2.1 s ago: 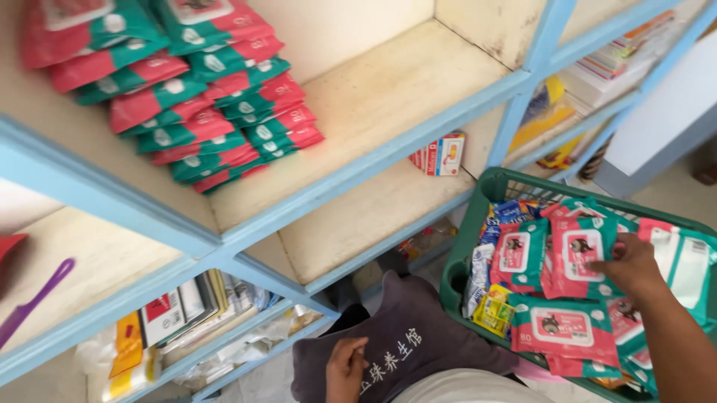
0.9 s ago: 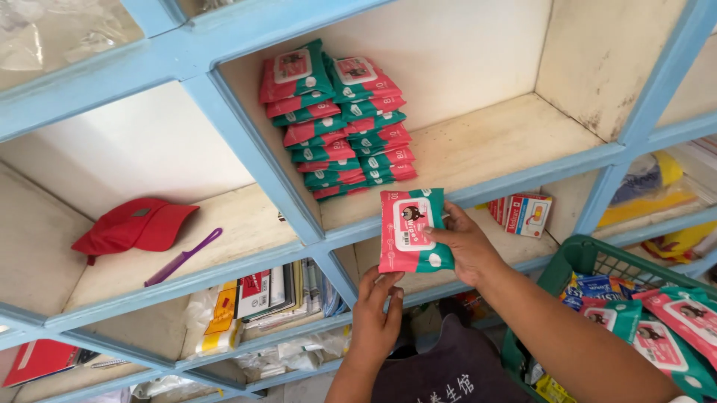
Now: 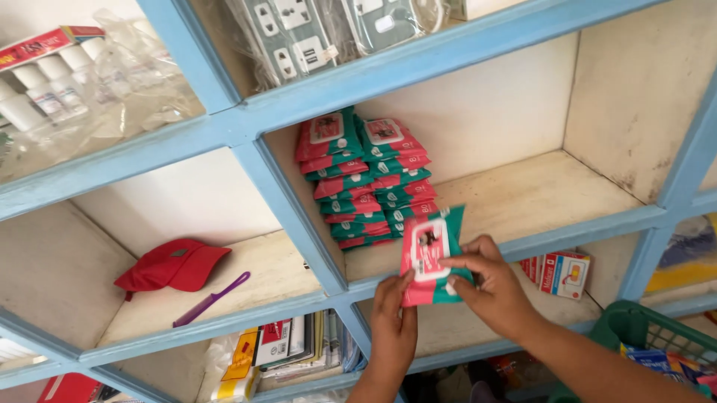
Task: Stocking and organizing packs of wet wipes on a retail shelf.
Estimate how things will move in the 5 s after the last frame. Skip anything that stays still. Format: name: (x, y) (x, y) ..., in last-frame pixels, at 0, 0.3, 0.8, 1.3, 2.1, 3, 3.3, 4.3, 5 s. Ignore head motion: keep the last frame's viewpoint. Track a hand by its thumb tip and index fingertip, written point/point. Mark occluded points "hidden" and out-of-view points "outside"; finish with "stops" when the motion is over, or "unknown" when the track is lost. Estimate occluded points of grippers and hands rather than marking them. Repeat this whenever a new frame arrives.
pink and teal wet wipes pack: (432, 255) (372, 170) (315, 120) (310, 118) (359, 139) stops
left hand: (408, 302)/(410, 271) (374, 237)/(355, 198) (360, 211)/(335, 165) (354, 194)/(323, 152) (372, 383)/(377, 364) outside outside outside outside
right hand: (450, 284)/(440, 262) (393, 216)/(385, 172) (338, 151)/(332, 123) (326, 134)/(325, 106) (474, 238)/(469, 212) outside outside outside/(494, 399) outside

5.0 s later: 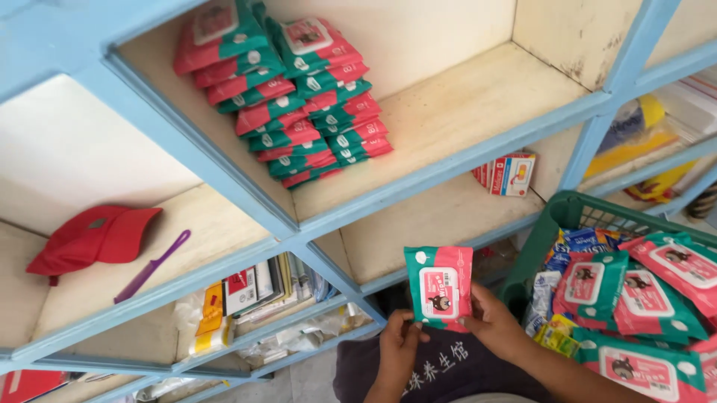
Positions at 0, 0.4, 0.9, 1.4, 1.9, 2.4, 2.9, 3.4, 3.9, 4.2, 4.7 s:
pink and teal wet wipes pack: (439, 288) (389, 173) (298, 42) outside (269, 12) stops
pink and teal wet wipes pack: (589, 285) (589, 285) (589, 285) (589, 285) (589, 285) (589, 285) (557, 277) (555, 266) (517, 266) (428, 272) (350, 207)
left hand: (418, 324)/(417, 318) (369, 231)/(366, 222) (293, 104)/(286, 100) (269, 106)/(245, 53) (291, 180)/(290, 151) (337, 334)/(344, 320) (376, 364)/(381, 355) (382, 363)/(387, 356) (399, 353)/(404, 343) (409, 331)/(406, 306) (351, 275)/(341, 252)
right hand: (458, 321)/(452, 284) (420, 211)/(417, 167) (339, 65)/(329, 35) (289, 47)/(284, 23) (304, 17)/outside (502, 179)/(487, 169) (573, 278)/(584, 255) (550, 285)/(561, 256) (531, 270)/(528, 256) (439, 274)/(435, 269) (370, 234)/(366, 235)

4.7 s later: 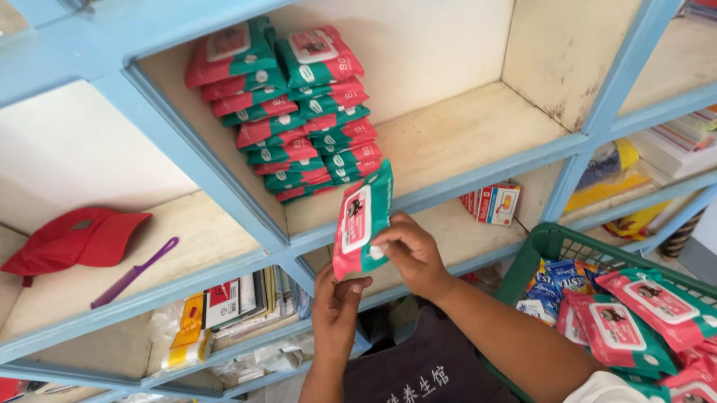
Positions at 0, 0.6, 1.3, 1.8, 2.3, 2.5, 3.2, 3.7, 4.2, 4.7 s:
pink and teal wet wipes pack: (363, 221) (383, 218) (343, 92) (297, 39) (294, 36) (295, 42) hidden hidden hidden hidden
pink and teal wet wipes pack: (622, 332) (622, 332) (622, 332) (622, 332) (622, 332) (622, 332) (622, 332) (624, 326) (553, 319) (431, 365)
left hand: (357, 286)/(348, 263) (370, 264)/(363, 239) (338, 168)/(336, 130) (293, 103)/(280, 53) (284, 126)/(277, 63) (293, 136)/(292, 85) (342, 379)/(351, 366) (367, 388)/(374, 377) (377, 390)/(384, 377) (400, 395)/(400, 375)
right hand: (380, 248)/(376, 249) (404, 243)/(398, 213) (375, 132)/(359, 90) (323, 68)/(311, 23) (323, 43)/(309, 21) (323, 44)/(312, 25) (596, 296)/(594, 275) (610, 370)/(599, 329) (610, 303)/(597, 304) (476, 340)/(463, 344)

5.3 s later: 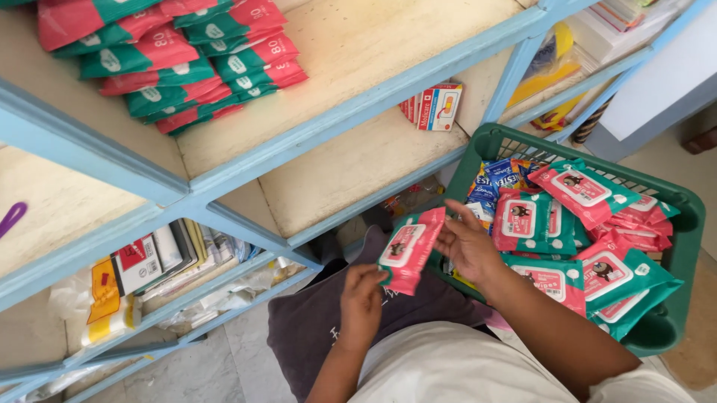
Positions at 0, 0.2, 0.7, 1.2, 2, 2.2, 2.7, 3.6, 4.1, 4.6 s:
pink and teal wet wipes pack: (410, 250) (434, 265) (425, 262) (403, 238) outside outside outside outside hidden hidden
pink and teal wet wipes pack: (583, 191) (583, 191) (583, 191) (583, 191) hidden hidden hidden hidden hidden (580, 211)
left hand: (374, 288)/(384, 273) (406, 297)/(418, 287) (396, 299)/(402, 272) (378, 280)/(386, 267) (123, 66)/(115, 16) (81, 22)/outside outside (166, 93)/(161, 25) (286, 300)/(293, 286) (322, 320)/(332, 309)
right hand: (447, 221)/(438, 216) (450, 257)/(440, 249) (440, 282)/(438, 247) (416, 261)/(406, 233) outside outside outside outside (524, 167)/(517, 156) (598, 233)/(623, 219)

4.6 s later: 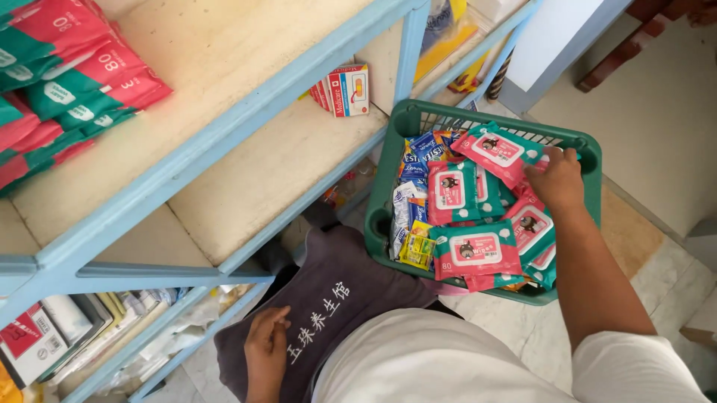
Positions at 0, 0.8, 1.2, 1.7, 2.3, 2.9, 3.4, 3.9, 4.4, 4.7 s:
pink and teal wet wipes pack: (501, 152) (487, 151) (473, 148) (452, 139) (288, 41) (220, 135) (106, 240) (104, 256) outside (12, 191)
left hand: (279, 322)/(286, 308) (294, 314)/(300, 301) (309, 300)/(315, 286) (329, 282)/(336, 268) (274, 191)/(275, 164) (222, 227)/(215, 198) (191, 271)/(151, 245) (176, 281)/(163, 250) (206, 293)/(195, 273) (251, 312)/(249, 299)
right hand: (523, 169)/(541, 152) (502, 167)/(512, 140) (490, 165)/(494, 144) (485, 151)/(489, 141) (306, 92)/(320, 82) (271, 160)/(283, 149) (238, 229)/(250, 216) (188, 195)/(171, 182) (110, 144)/(102, 131) (123, 148)/(99, 125)

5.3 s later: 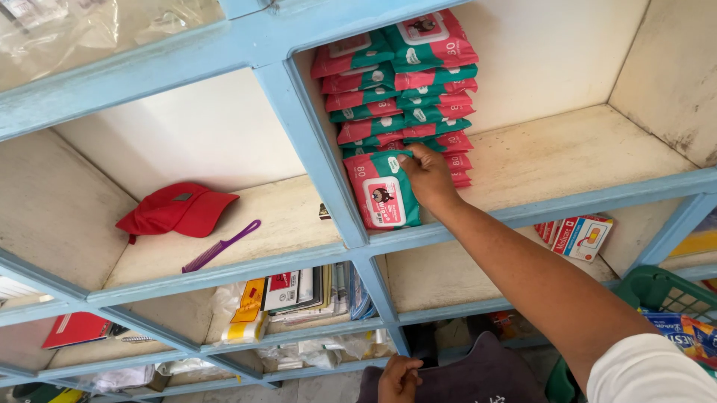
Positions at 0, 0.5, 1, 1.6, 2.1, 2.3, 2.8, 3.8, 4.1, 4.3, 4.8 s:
pink and teal wet wipes pack: (383, 193) (386, 192) (388, 189) (390, 189) (383, 216) stops
pink and teal wet wipes pack: outside outside outside outside outside outside outside (598, 343) (507, 350) (510, 317) (482, 198)
left hand: (409, 374)/(419, 366) (425, 391)/(432, 385) (426, 396)/(431, 393) unknown
right hand: (399, 158)/(397, 163) (406, 207)/(413, 202) (412, 190)/(419, 195) (413, 190)/(418, 199) (484, 252)/(492, 233) (579, 335)/(584, 326) outside (604, 357)/(601, 340) (496, 329)/(493, 315) (481, 297)/(475, 284) (431, 189)/(422, 178)

